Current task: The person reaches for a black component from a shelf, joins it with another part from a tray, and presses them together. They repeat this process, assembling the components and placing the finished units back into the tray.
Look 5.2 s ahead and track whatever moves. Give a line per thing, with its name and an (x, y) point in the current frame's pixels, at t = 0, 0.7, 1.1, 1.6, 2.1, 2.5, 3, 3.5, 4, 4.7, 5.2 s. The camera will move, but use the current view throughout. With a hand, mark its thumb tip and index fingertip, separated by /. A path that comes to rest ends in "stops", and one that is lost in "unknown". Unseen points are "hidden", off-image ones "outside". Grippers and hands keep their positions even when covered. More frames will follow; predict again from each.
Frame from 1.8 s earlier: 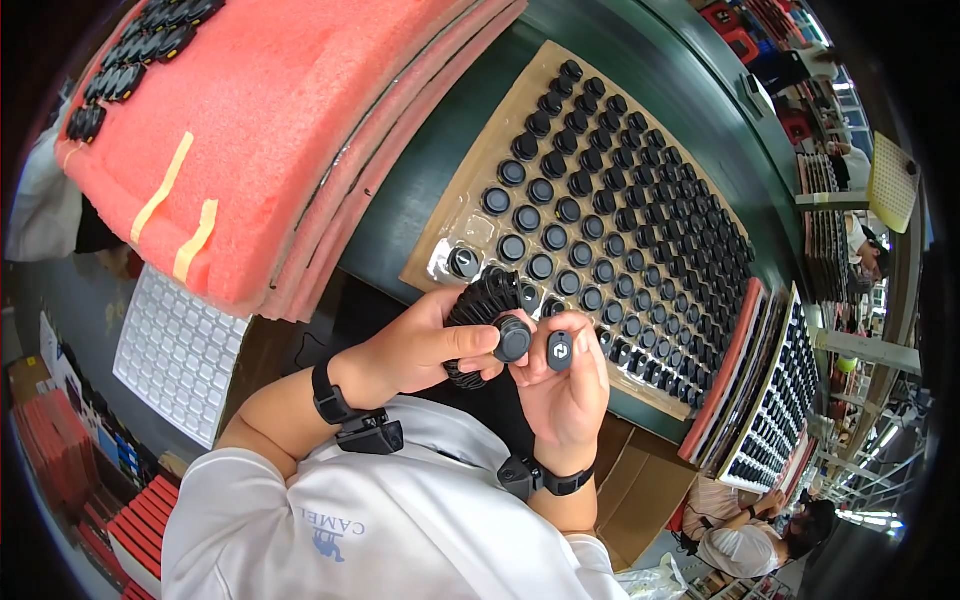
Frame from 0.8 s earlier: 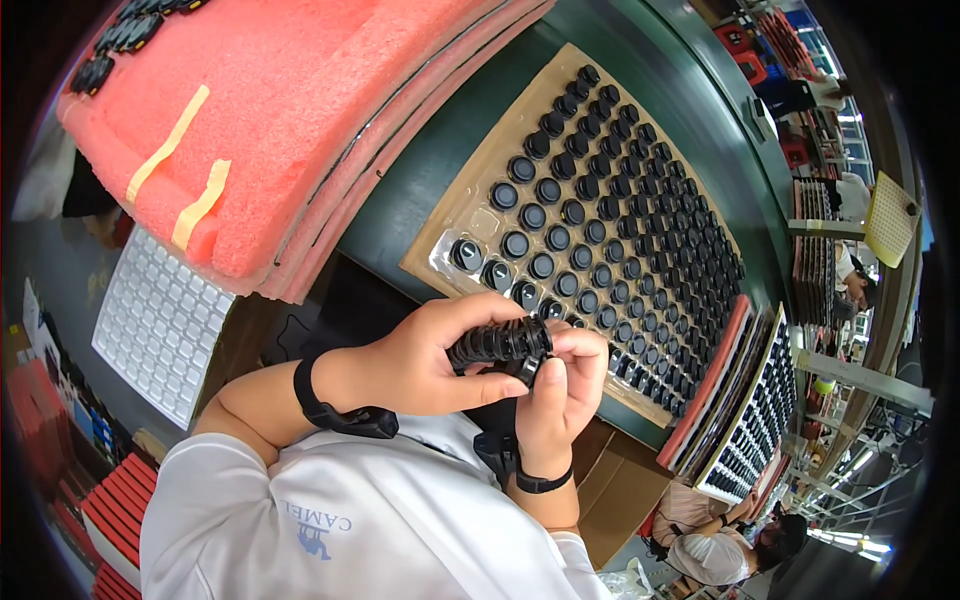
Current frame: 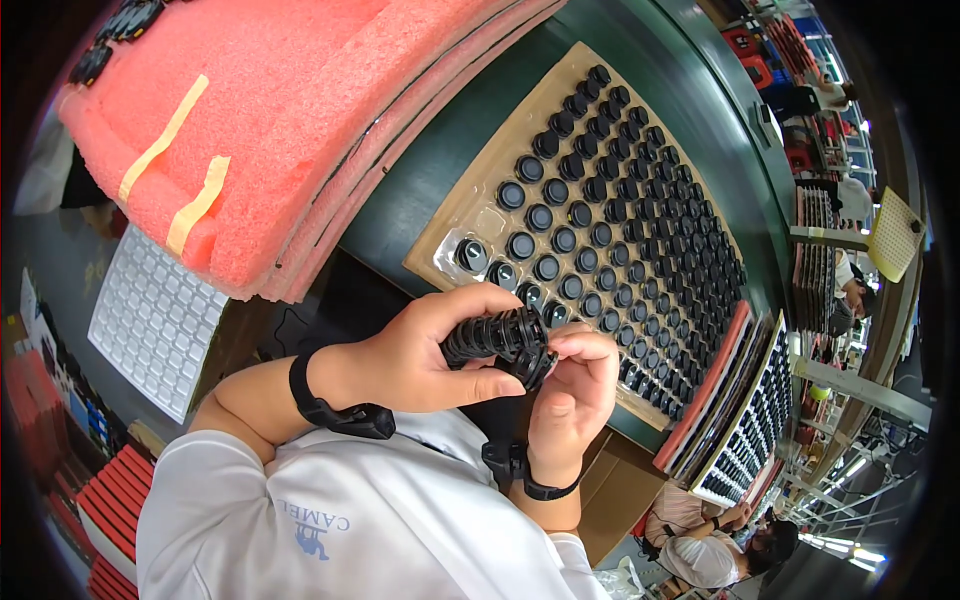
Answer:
stack of black oval caps: (489, 334) (451, 260) (424, 274) (433, 281) (428, 287) (438, 276) (458, 295) (455, 280) (464, 300) (463, 304) (456, 293)
round black component: (531, 366) (525, 278) (495, 227) stops
round black component: (521, 246) (521, 246) (521, 246) (521, 246) (522, 249) (526, 298) (508, 320) (503, 314) (508, 325) (505, 334) (509, 320)
black oval cap with white logo: (546, 363) (538, 270) (517, 247) (494, 223) stops
black oval cap with white logo: hidden hidden hidden (468, 259) (505, 272) (535, 283) (521, 311) (552, 325) (521, 318) (519, 326) (521, 317)
left hand: (511, 397)/(524, 325) (431, 270)/(471, 279) (408, 236)/(453, 293) (426, 241)/(465, 299) (425, 236)/(466, 300) (473, 309)/(478, 277) (487, 344)/(494, 290) (494, 328)/(506, 281) (491, 351)/(503, 298) (490, 359)/(502, 305) (489, 343)/(496, 289)
right hand: (543, 397)/(565, 342) (524, 285)/(544, 261) (502, 228)/(513, 213) (468, 280)/(473, 248) (534, 251)/(542, 234) (519, 295)/(528, 272) (511, 317)/(529, 290) (582, 325)/(553, 298) (534, 322)/(533, 305) (523, 329)/(536, 304) (498, 338)/(528, 297)

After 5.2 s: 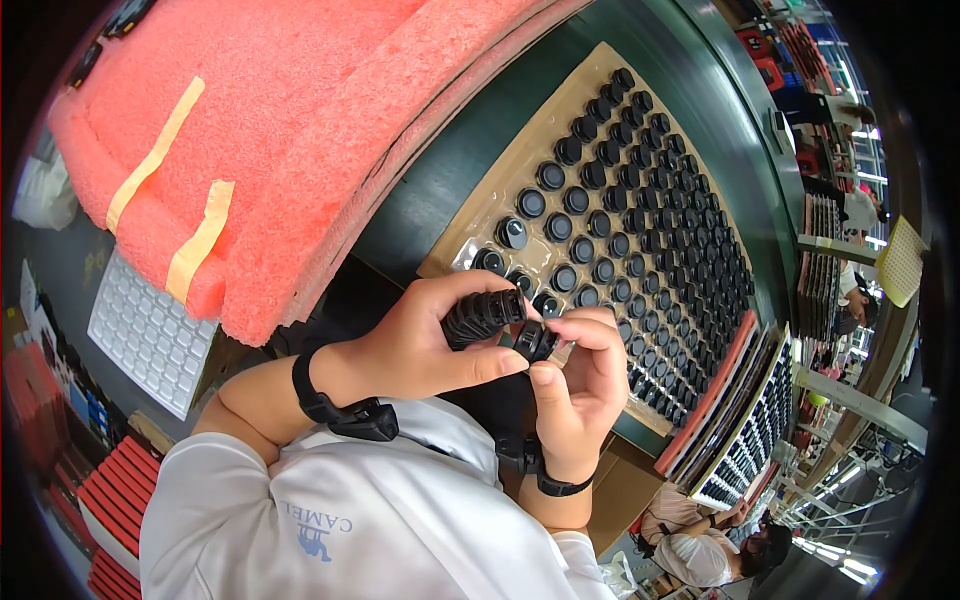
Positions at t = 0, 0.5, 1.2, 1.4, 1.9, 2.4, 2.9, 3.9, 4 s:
stack of black oval caps: (480, 315) (467, 265) (486, 307) (492, 327) (480, 313) (489, 303) (490, 295) (500, 341) (501, 340)
round black component: (533, 342) (555, 265) (544, 254) stops
round black component: (562, 279) (562, 279) (562, 279) (562, 279) (573, 275) (538, 337) (535, 332) (549, 359) (549, 360)
black oval cap with white logo: (547, 343) (564, 264) (545, 253) stops
black oval cap with white logo: hidden hidden (519, 293) (555, 306) (591, 296) (551, 341) (593, 347) (566, 356) (566, 357)
left hand: (514, 369)/(522, 311) (473, 277)/(496, 288) (490, 273)/(516, 320) (508, 293)/(522, 344) (489, 277)/(510, 329) (527, 343)/(531, 318) (523, 346)/(538, 323) (520, 388)/(542, 335) (520, 389)/(542, 335)
right hand: (524, 365)/(556, 323) (555, 280)/(573, 261) (526, 302)/(530, 273) (554, 316)/(543, 294) (576, 283)/(589, 271) (525, 357)/(554, 326) (625, 345)/(580, 326) (592, 364)/(582, 336) (589, 363)/(580, 336)

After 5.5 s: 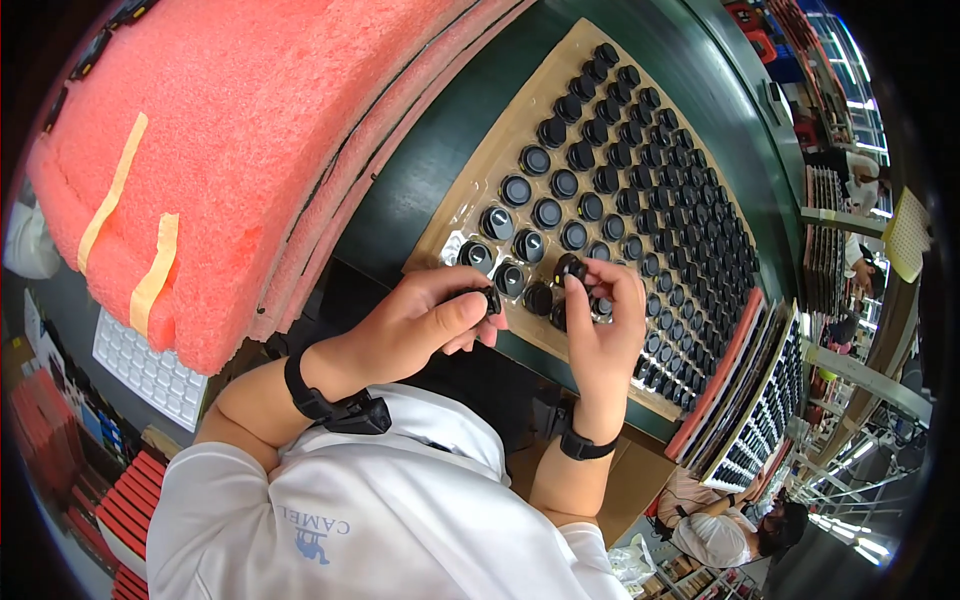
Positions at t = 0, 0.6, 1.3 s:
stack of black oval caps: (477, 300) (488, 330) (491, 334)
left hand: (483, 301)/(497, 321) (500, 293)/(508, 350) (506, 301)/(512, 352)
right hand: (566, 287)/(586, 270) (531, 323)/(541, 292) (599, 294)/(609, 277)

